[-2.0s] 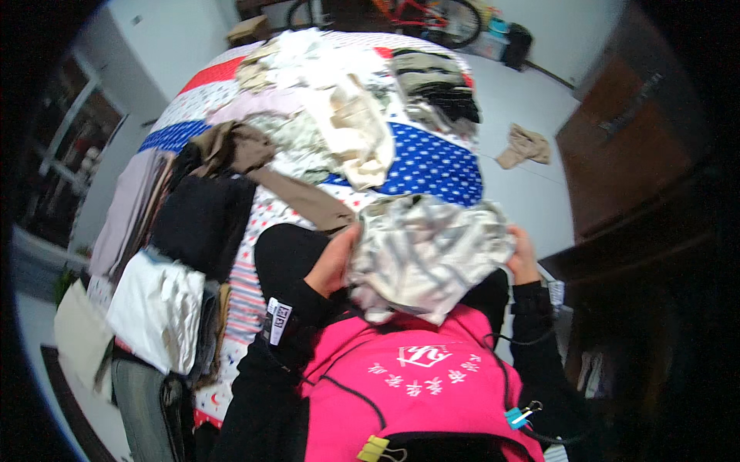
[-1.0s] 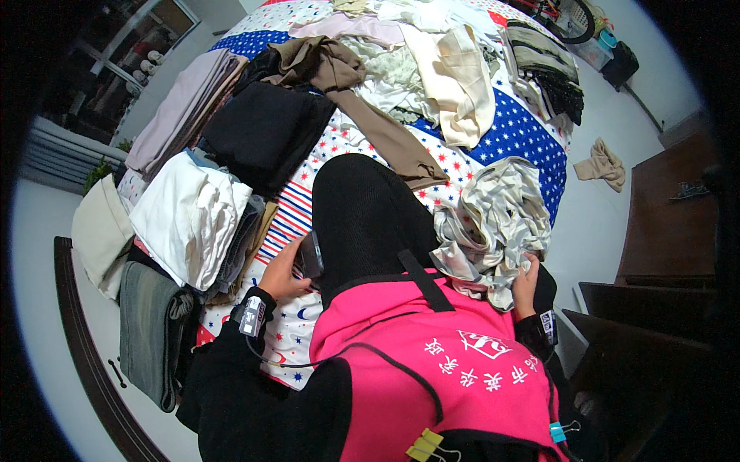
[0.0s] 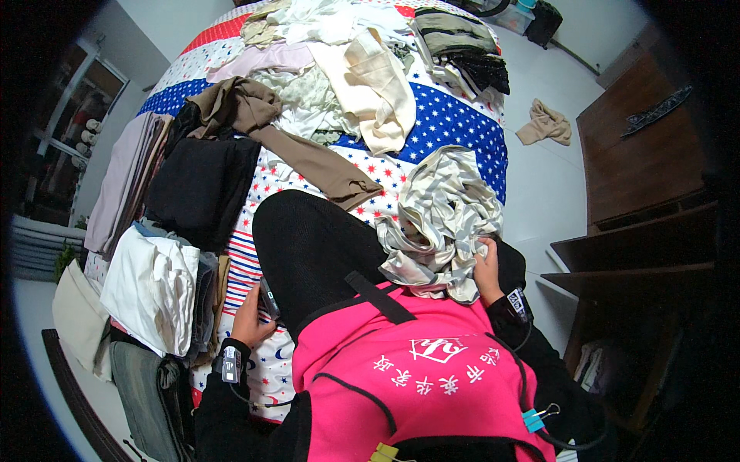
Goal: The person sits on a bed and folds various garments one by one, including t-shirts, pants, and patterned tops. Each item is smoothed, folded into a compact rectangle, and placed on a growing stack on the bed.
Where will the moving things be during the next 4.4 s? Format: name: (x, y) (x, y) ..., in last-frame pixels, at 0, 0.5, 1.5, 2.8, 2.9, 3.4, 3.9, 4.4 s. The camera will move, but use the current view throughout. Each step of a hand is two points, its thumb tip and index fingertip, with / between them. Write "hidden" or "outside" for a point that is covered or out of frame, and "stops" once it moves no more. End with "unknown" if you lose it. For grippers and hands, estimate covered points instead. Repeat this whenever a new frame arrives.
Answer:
cream t-shirt with grey stripes: (442, 222) (441, 221) (441, 221) (452, 221) (453, 221) (501, 25) (396, 226) (423, 224)
left hand: (273, 322)/(257, 283) (275, 320)/(259, 283) (271, 316)/(258, 277) (415, 130)/(414, 135) (405, 148)/(399, 150) outside (327, 330)/(328, 307) (384, 166)/(374, 160)
right hand: (477, 255)/(480, 240) (476, 256)/(480, 240) (476, 256)/(479, 241) (550, 205)/(536, 189) (547, 218)/(534, 203) unknown

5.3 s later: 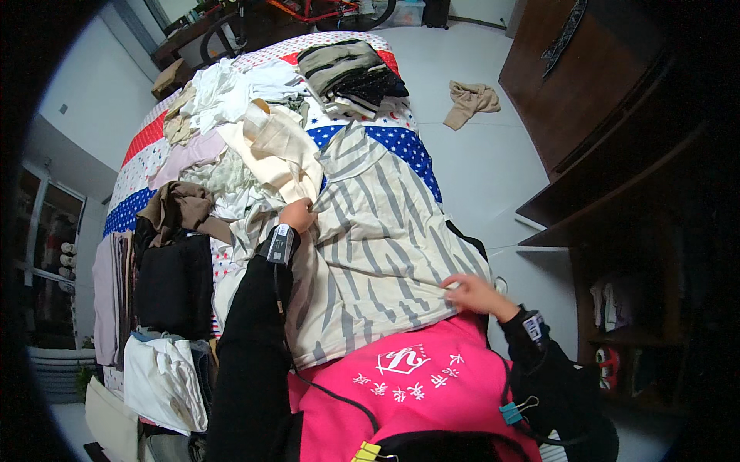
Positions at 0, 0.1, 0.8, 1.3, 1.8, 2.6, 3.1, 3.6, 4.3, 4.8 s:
cream t-shirt with grey stripes: (370, 254) (373, 253) (352, 125) (356, 111) (347, 158) (324, 109) (344, 207) (334, 189) (348, 161) (358, 338)
left hand: (315, 214)/(310, 208) (316, 208)/(311, 203) (187, 59)/(199, 62) (160, 65)/(165, 47) (178, 172)/(189, 146) (155, 194)/(168, 174) (249, 281)/(254, 267) (224, 253)/(229, 249) (136, 148)/(138, 147) (232, 131)/(248, 125)
right hand: (448, 298)/(443, 290) (416, 329)/(403, 314) (558, 98)/(545, 91) (550, 25)/(538, 13) (522, 80)/(517, 80) (520, 87)/(506, 74) (440, 246)/(455, 258) (489, 164)/(486, 167) (593, 43)/(581, 44) (511, 39)/(483, 23)

